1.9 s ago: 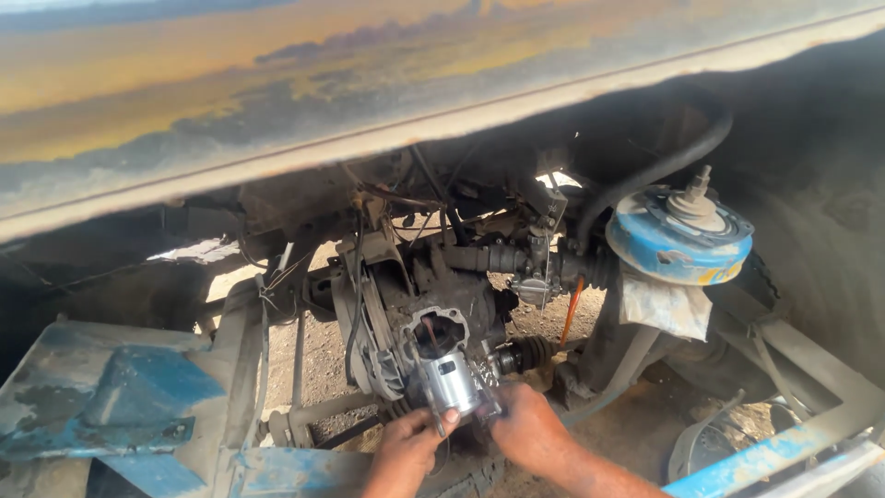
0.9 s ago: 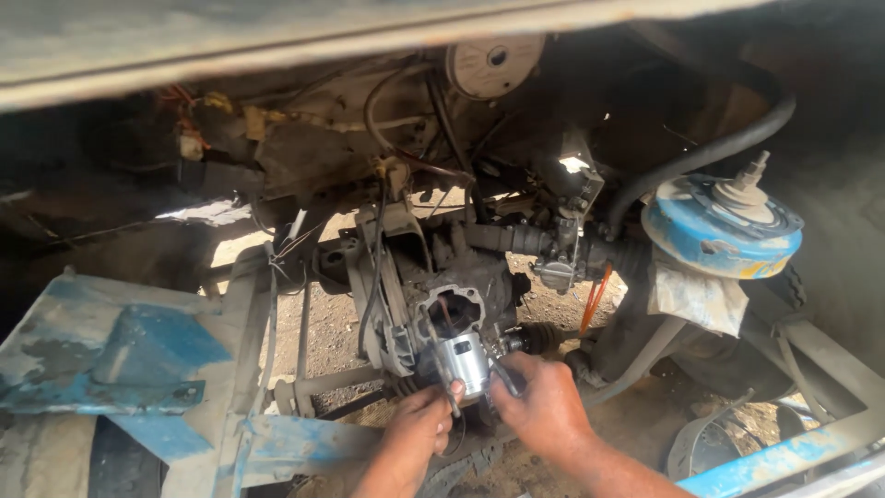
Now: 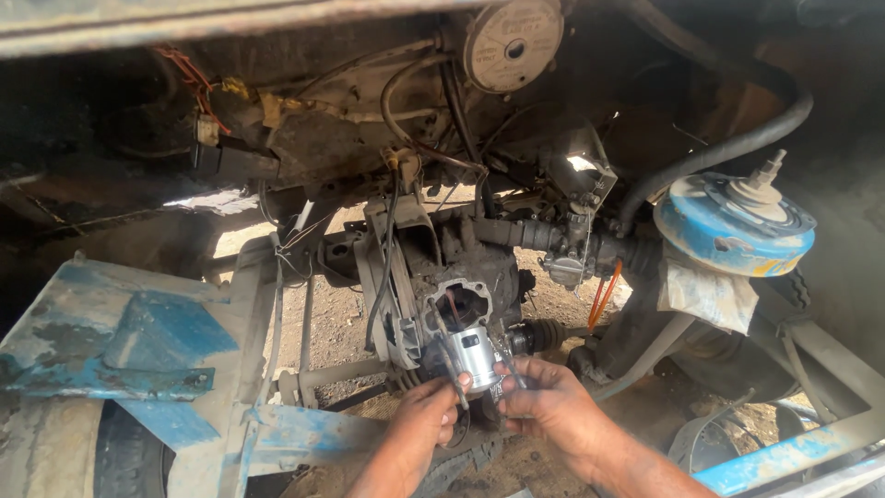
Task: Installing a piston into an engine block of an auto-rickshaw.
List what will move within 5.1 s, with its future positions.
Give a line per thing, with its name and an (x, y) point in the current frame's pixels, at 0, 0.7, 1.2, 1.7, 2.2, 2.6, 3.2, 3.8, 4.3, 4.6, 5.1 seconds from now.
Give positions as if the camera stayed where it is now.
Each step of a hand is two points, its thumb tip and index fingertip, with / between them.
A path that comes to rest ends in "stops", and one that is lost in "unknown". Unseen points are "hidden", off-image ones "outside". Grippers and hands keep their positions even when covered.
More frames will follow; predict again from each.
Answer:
right hand: (502, 403)/(498, 374) (507, 410)/(494, 376) (510, 410)/(495, 379) (509, 407)/(493, 376) (517, 405)/(500, 378) (490, 369)/(502, 325) (493, 376)/(503, 335) (493, 377)/(503, 349) (497, 383)/(503, 351) (512, 388)/(517, 338) (500, 399)/(491, 377)

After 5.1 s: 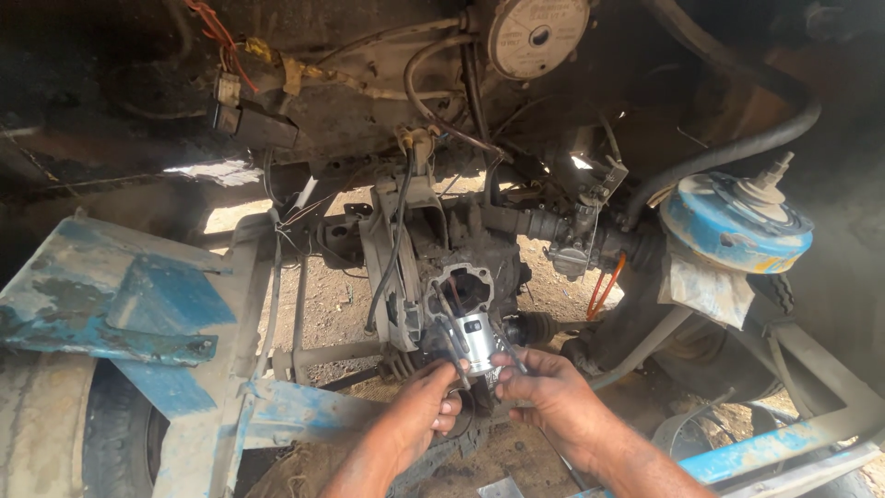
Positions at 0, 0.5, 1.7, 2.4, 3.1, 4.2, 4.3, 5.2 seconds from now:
thin metal piston ring: (456, 415) (458, 417) hidden hidden hidden hidden (479, 413) hidden
left hand: (462, 364)/(468, 377) (460, 367)/(468, 376) (456, 367)/(479, 373) (456, 366)/(474, 371) (459, 362)/(475, 374) (464, 391)/(447, 387) (462, 400)/(453, 390) (452, 402)/(434, 397)
right hand: (503, 387)/(494, 365) (503, 385)/(493, 367) (506, 365)/(513, 349) (496, 369)/(510, 337) (495, 370)/(510, 342) (525, 378)/(523, 332) (542, 366)/(538, 345) (530, 381)/(521, 351)

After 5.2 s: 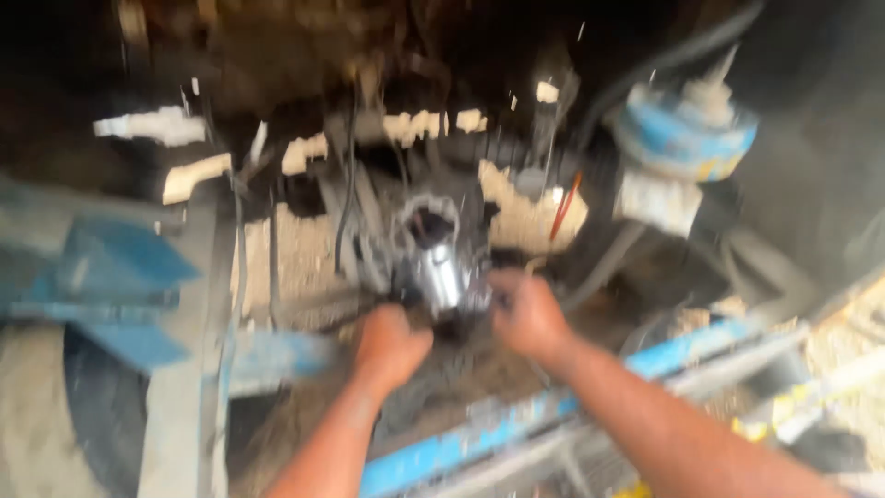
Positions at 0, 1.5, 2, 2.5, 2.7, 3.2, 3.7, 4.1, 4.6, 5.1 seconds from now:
shiny silver piston: (438, 277) (422, 262) (430, 261) (425, 281) (431, 282) (439, 266) stops
left hand: (425, 345)/(407, 343) (443, 334)/(434, 302) (445, 341)/(432, 302) (441, 352)/(419, 304) (438, 350)/(417, 306) (442, 351)/(419, 311) (436, 328)/(422, 310) (444, 340)/(416, 312) (439, 323)/(432, 310) (435, 315)/(434, 307)

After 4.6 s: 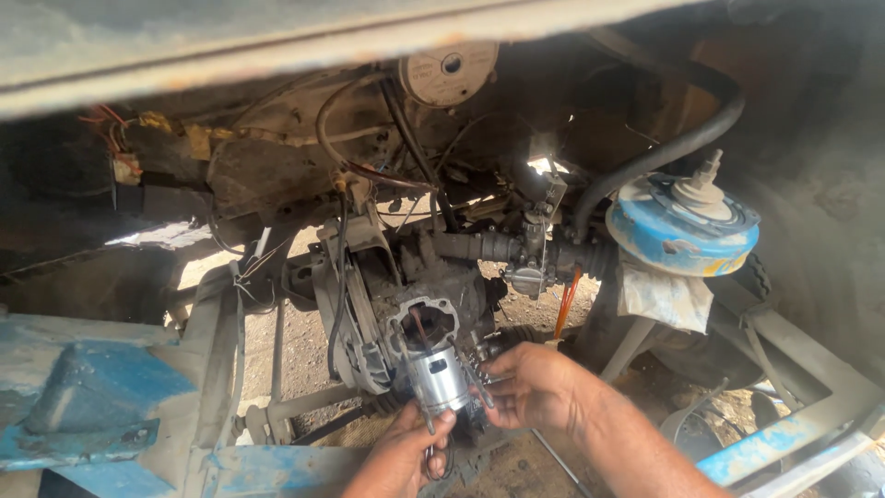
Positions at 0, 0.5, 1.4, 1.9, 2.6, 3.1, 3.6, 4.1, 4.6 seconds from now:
left hand: (451, 421)/(445, 401) (446, 415)/(446, 400) (447, 412)/(447, 405) (447, 415)/(446, 406) (445, 413)/(445, 407) (445, 417)/(443, 409) (447, 418)/(446, 409) (439, 407)/(441, 417) (443, 404)/(450, 415)
right hand: (490, 368)/(479, 375) (496, 364)/(491, 371) (496, 329)/(481, 344) (504, 330)/(487, 343) (502, 331)/(488, 343) (504, 333)/(486, 346) (509, 341)/(498, 350) (486, 405)/(474, 387) (484, 401)/(489, 390)

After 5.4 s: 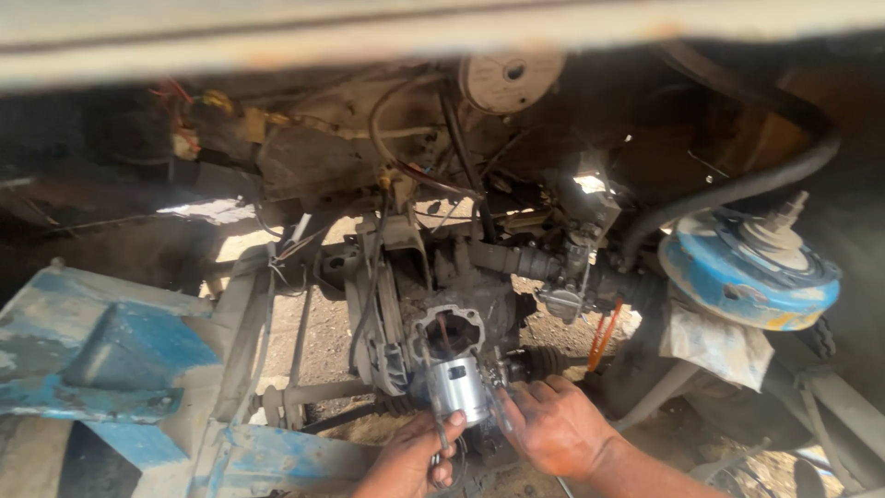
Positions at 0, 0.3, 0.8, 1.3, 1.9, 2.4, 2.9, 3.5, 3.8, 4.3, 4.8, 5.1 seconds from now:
thin metal piston ring: (448, 462) (448, 462) (451, 462) (449, 459) (450, 458) (450, 458) (448, 457) (446, 457) (442, 479) (474, 494) (489, 473) (476, 462)
left hand: (457, 416)/(463, 420) (457, 416)/(465, 423) (459, 414)/(465, 423) (459, 414)/(462, 424) (460, 414)/(463, 424) (460, 413)/(462, 427) (460, 413)/(464, 421) (458, 413)/(464, 421) (461, 462)/(459, 435) (457, 483)/(458, 441) (464, 482)/(468, 453) (460, 475)/(457, 466)
right hand: (508, 426)/(505, 390) (510, 425)/(505, 394) (506, 425)/(505, 394) (505, 418)/(521, 409) (504, 411)/(517, 404) (517, 423)/(502, 389) (503, 419)/(508, 401) (500, 418)/(504, 390) (517, 404)/(520, 391) (509, 487)/(501, 490) (500, 465)/(497, 460) (495, 461)/(500, 445)

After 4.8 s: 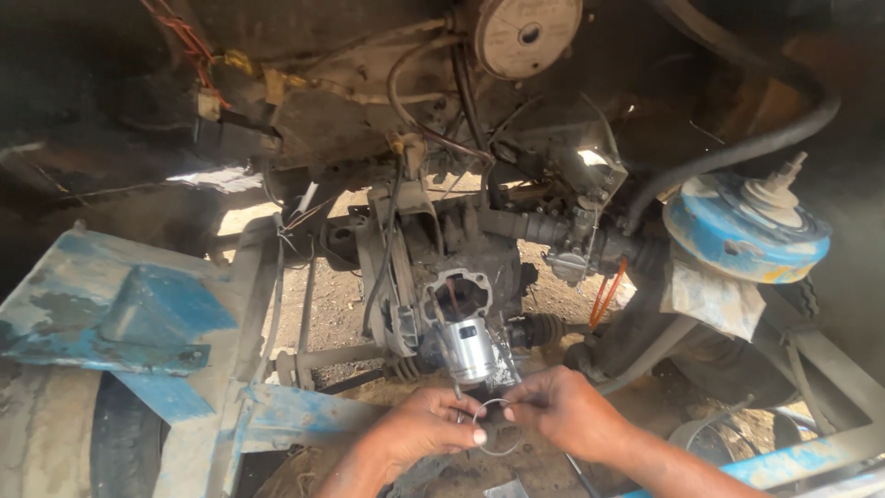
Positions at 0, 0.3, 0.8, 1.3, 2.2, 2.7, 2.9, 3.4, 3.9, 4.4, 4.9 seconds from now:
thin metal piston ring: (498, 426) (486, 416) (476, 387) (474, 375) (474, 377) (476, 374) (474, 374) (475, 373) (473, 370) (470, 371) (465, 371)
left hand: (475, 434)/(477, 410) (471, 428)/(468, 421) (464, 409)/(455, 405) (463, 401)/(452, 397) (461, 395)/(450, 394) (458, 392)/(451, 393) (455, 393)/(449, 393) (454, 389)/(445, 389) (450, 386)/(444, 385) (451, 387)/(444, 381) (439, 384)/(439, 380)
right hand: (509, 418)/(506, 414) (505, 414)/(509, 401) (500, 387)/(493, 365) (516, 384)/(490, 365) (513, 379)/(491, 360) (516, 375)/(497, 363) (518, 373)/(496, 363) (524, 373)/(497, 365) (519, 373)/(501, 362) (500, 374)/(492, 359) (504, 381)/(484, 360)

